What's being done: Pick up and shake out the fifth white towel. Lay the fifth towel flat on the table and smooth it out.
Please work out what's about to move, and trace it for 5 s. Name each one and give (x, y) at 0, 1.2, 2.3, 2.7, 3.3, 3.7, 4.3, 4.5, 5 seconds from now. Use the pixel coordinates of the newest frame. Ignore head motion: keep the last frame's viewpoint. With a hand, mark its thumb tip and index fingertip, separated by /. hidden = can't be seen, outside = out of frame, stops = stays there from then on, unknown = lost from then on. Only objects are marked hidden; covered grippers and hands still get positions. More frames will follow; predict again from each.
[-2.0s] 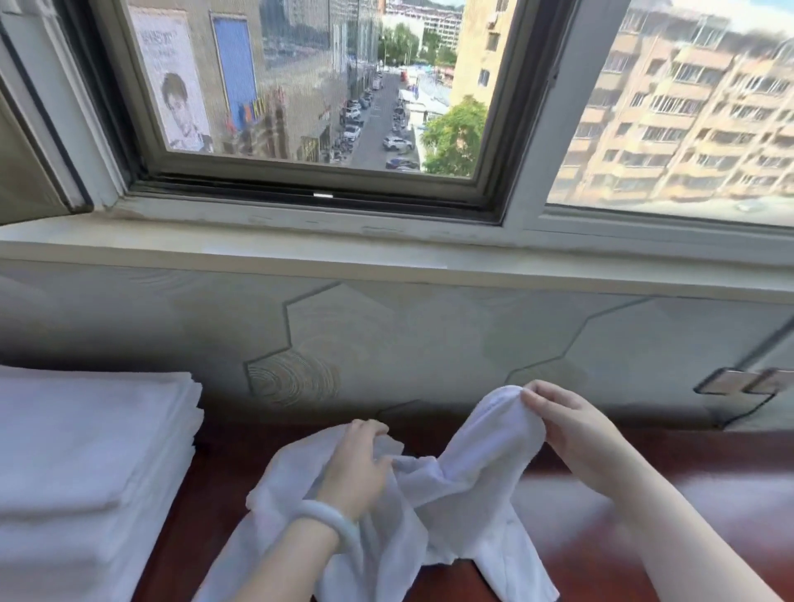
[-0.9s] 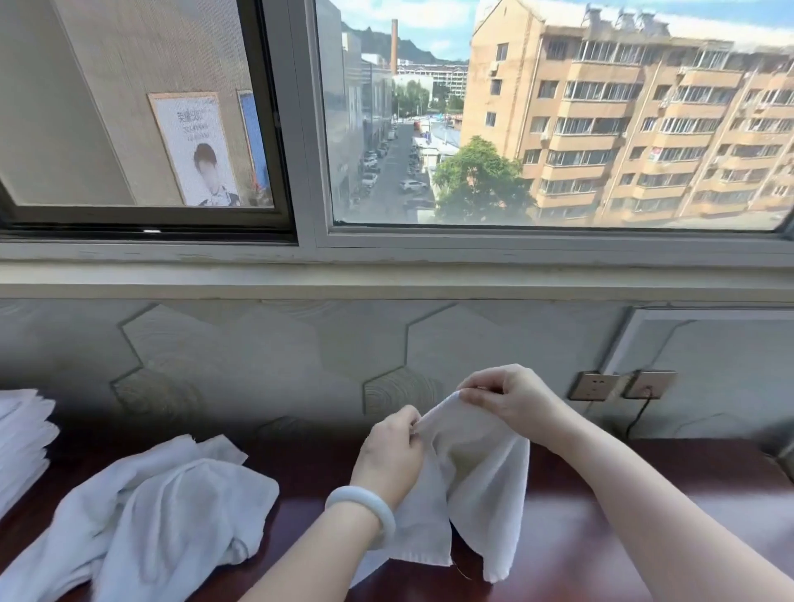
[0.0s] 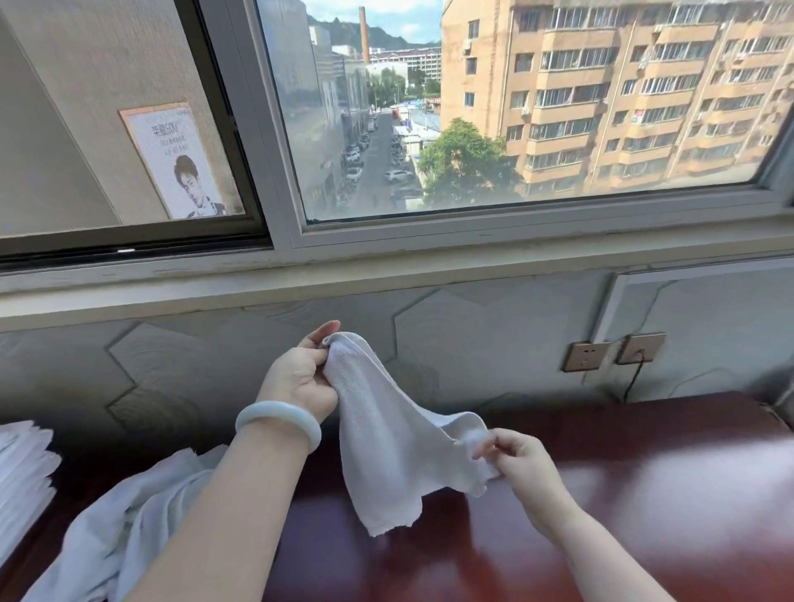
white towel: (395, 441) (411, 452) (399, 428) (414, 442) (397, 383) (411, 485) (418, 526) (418, 526) (424, 531)
left hand: (338, 357)/(340, 327) (273, 451)/(273, 446) (262, 385)/(273, 373) (293, 388)/(288, 366) (291, 334)/(295, 334) (310, 565)/(317, 555) (348, 578)/(350, 539) outside/(364, 547) outside
right hand: (493, 464)/(479, 463) (507, 387)/(508, 391) (522, 372)/(520, 359) (522, 357)/(538, 354) (516, 344)/(513, 333) (533, 558)/(526, 533) (481, 553)/(476, 529) (477, 579)/(471, 531) outside

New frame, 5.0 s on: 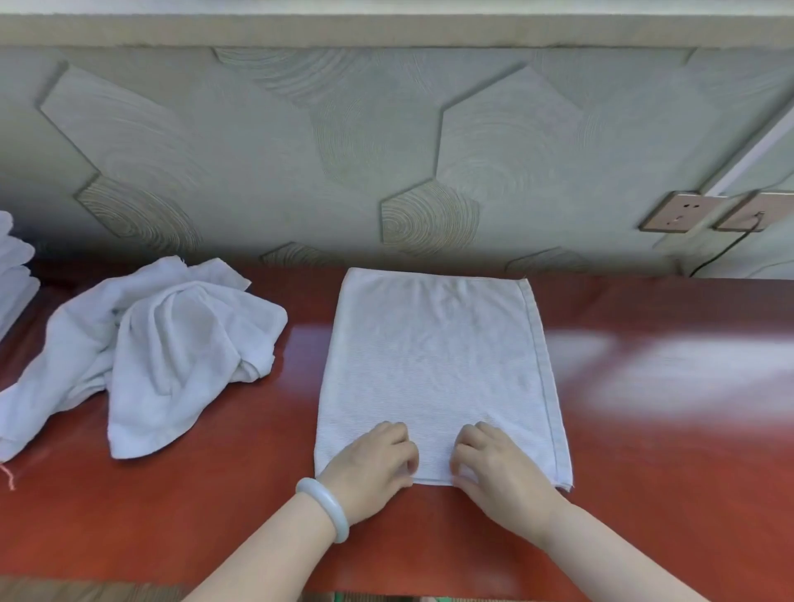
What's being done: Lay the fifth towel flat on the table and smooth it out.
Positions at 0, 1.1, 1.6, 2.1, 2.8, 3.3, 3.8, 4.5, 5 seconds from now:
white towel: (440, 376) (442, 403) (442, 403) (442, 403) (442, 403) (442, 403) (442, 403) (442, 403) (435, 392)
left hand: (416, 469)/(413, 461) (398, 392)/(378, 361) (388, 313)/(371, 295) (387, 322)/(373, 293) (385, 320)/(371, 291) (369, 366)/(354, 340) (406, 412)/(400, 373) (370, 457)/(365, 409) (338, 470)/(363, 464)
right hand: (455, 473)/(463, 477) (449, 396)/(456, 365) (408, 317)/(417, 286) (437, 330)/(448, 300) (520, 329)/(548, 309) (531, 380)/(551, 356) (526, 419)/(540, 386) (506, 463)/(513, 413) (565, 477)/(531, 467)

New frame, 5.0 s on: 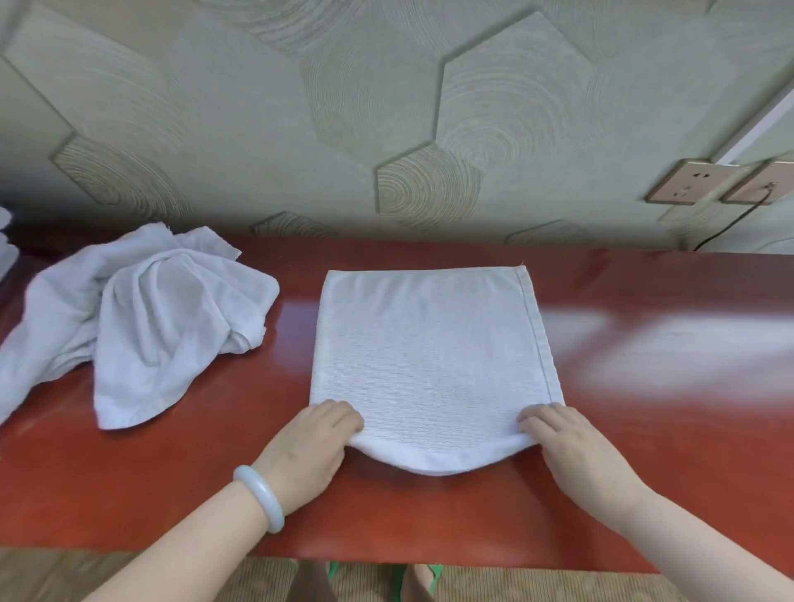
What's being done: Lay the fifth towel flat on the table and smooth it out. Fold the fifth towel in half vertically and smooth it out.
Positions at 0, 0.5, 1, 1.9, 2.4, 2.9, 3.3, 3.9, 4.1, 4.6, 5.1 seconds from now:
white towel: (432, 366) (440, 420) (446, 415) (443, 410) (439, 408) (442, 403) (440, 404) (442, 376) (436, 377) stops
left hand: (331, 441)/(357, 435) (332, 402)/(332, 388) (326, 349)/(329, 363) (337, 342)/(325, 338) (340, 337)/(335, 337) (329, 344)/(325, 337) (369, 381)/(362, 346) (324, 378)/(312, 377) (325, 394)/(315, 402) (295, 381)/(291, 368) (376, 358)/(367, 328)
right hand: (561, 449)/(527, 439) (544, 397)/(537, 389) (566, 375)/(562, 384) (465, 368)/(459, 356) (435, 348)/(425, 339) (448, 347)/(451, 345) (474, 378)/(494, 345) (346, 339)/(340, 302) (336, 350)/(338, 313) (326, 350)/(329, 311) (499, 363)/(517, 330)

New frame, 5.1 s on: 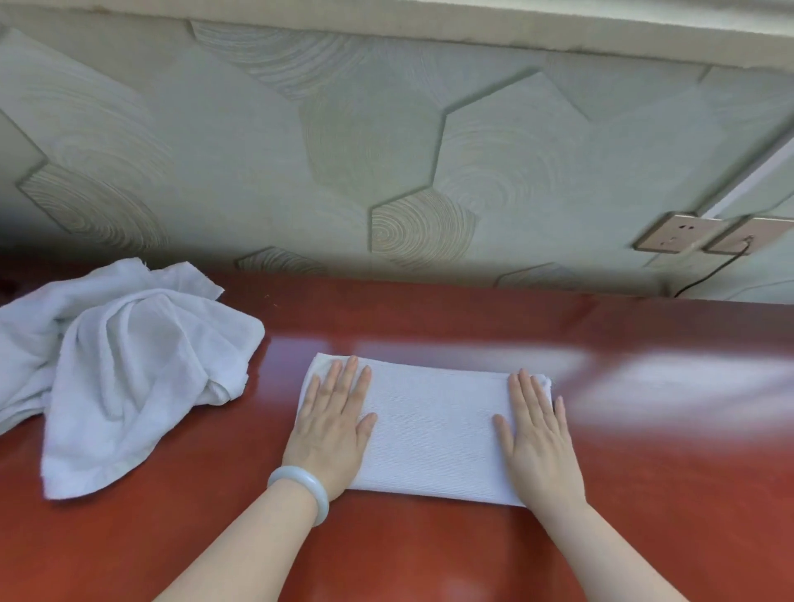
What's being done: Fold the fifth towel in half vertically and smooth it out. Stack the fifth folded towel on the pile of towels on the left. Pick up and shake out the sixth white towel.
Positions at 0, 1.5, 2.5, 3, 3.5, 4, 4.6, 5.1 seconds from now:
white towel: (432, 431) (425, 425) (235, 332) outside outside outside stops
white towel: (143, 372) (143, 372) (143, 372) (143, 372) (143, 372) (143, 372) (143, 372) (117, 340)
left hand: (369, 410)/(359, 374) (308, 408)/(272, 387) outside/(28, 307) outside outside outside (16, 351)/(20, 323) (48, 332)/(64, 305)
right hand: (498, 416)/(515, 379) (545, 416)/(557, 398) (303, 247)/(288, 255) outside outside outside (111, 347)/(149, 331) (90, 257)/(83, 269)

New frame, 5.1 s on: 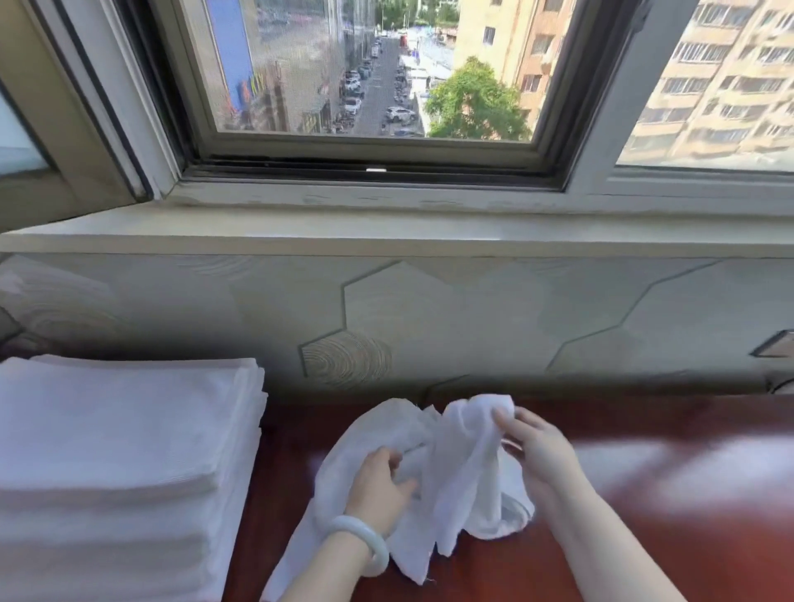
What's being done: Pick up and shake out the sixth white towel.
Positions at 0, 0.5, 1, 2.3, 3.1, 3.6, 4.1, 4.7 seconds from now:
white towel: (465, 478) (618, 477) (699, 497) (699, 497) (698, 486) outside outside (728, 483)
left hand: (407, 476)/(399, 450) (545, 496)/(525, 460) (592, 504)/(569, 491) (634, 521)/(621, 521) (651, 488)/(649, 490) (681, 460)/(675, 458) (696, 392)/(663, 353) (603, 536)/(610, 490)
right hand: (492, 416)/(489, 426) (688, 458)/(682, 461) (671, 570)/(656, 575) (699, 499)/(683, 503) (711, 515)/(690, 509) outside/(785, 427) outside (744, 469)/(727, 456)

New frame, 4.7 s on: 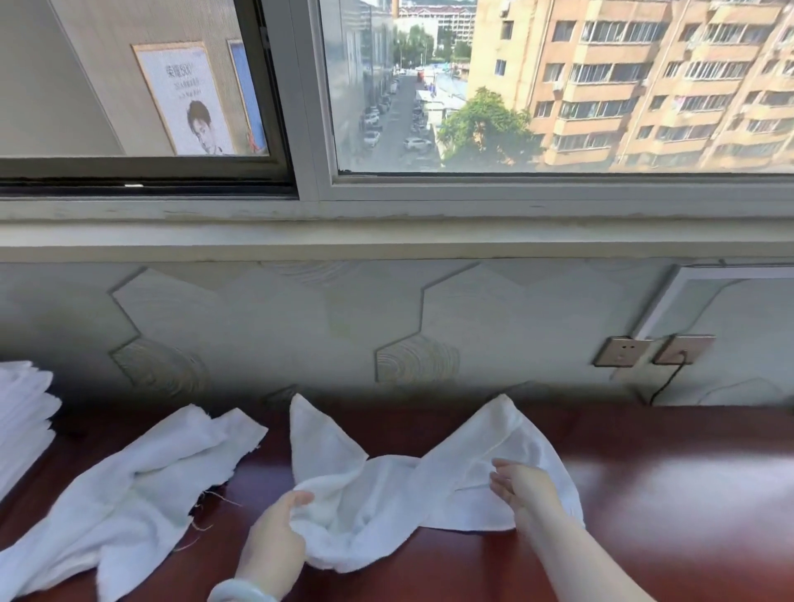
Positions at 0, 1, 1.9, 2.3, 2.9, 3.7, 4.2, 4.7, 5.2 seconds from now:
white towel: (428, 490) (404, 542) (394, 504) (396, 517) (395, 553) (405, 459) (505, 439) (474, 423) (459, 418)
left hand: (284, 543)/(313, 496) (353, 508)/(332, 518) (392, 441)/(395, 446) (400, 459)/(407, 460) (402, 468)/(409, 452) (285, 475)/(296, 480) (438, 440)/(473, 418) (437, 447)/(432, 421) (366, 438)/(374, 441)
right hand: (500, 480)/(491, 467) (458, 509)/(464, 490) (409, 448)/(409, 462) (409, 457)/(414, 468) (397, 480)/(389, 457) (507, 341)/(517, 342) (518, 331)/(516, 327) (528, 301)/(523, 300) (531, 294)/(526, 292)

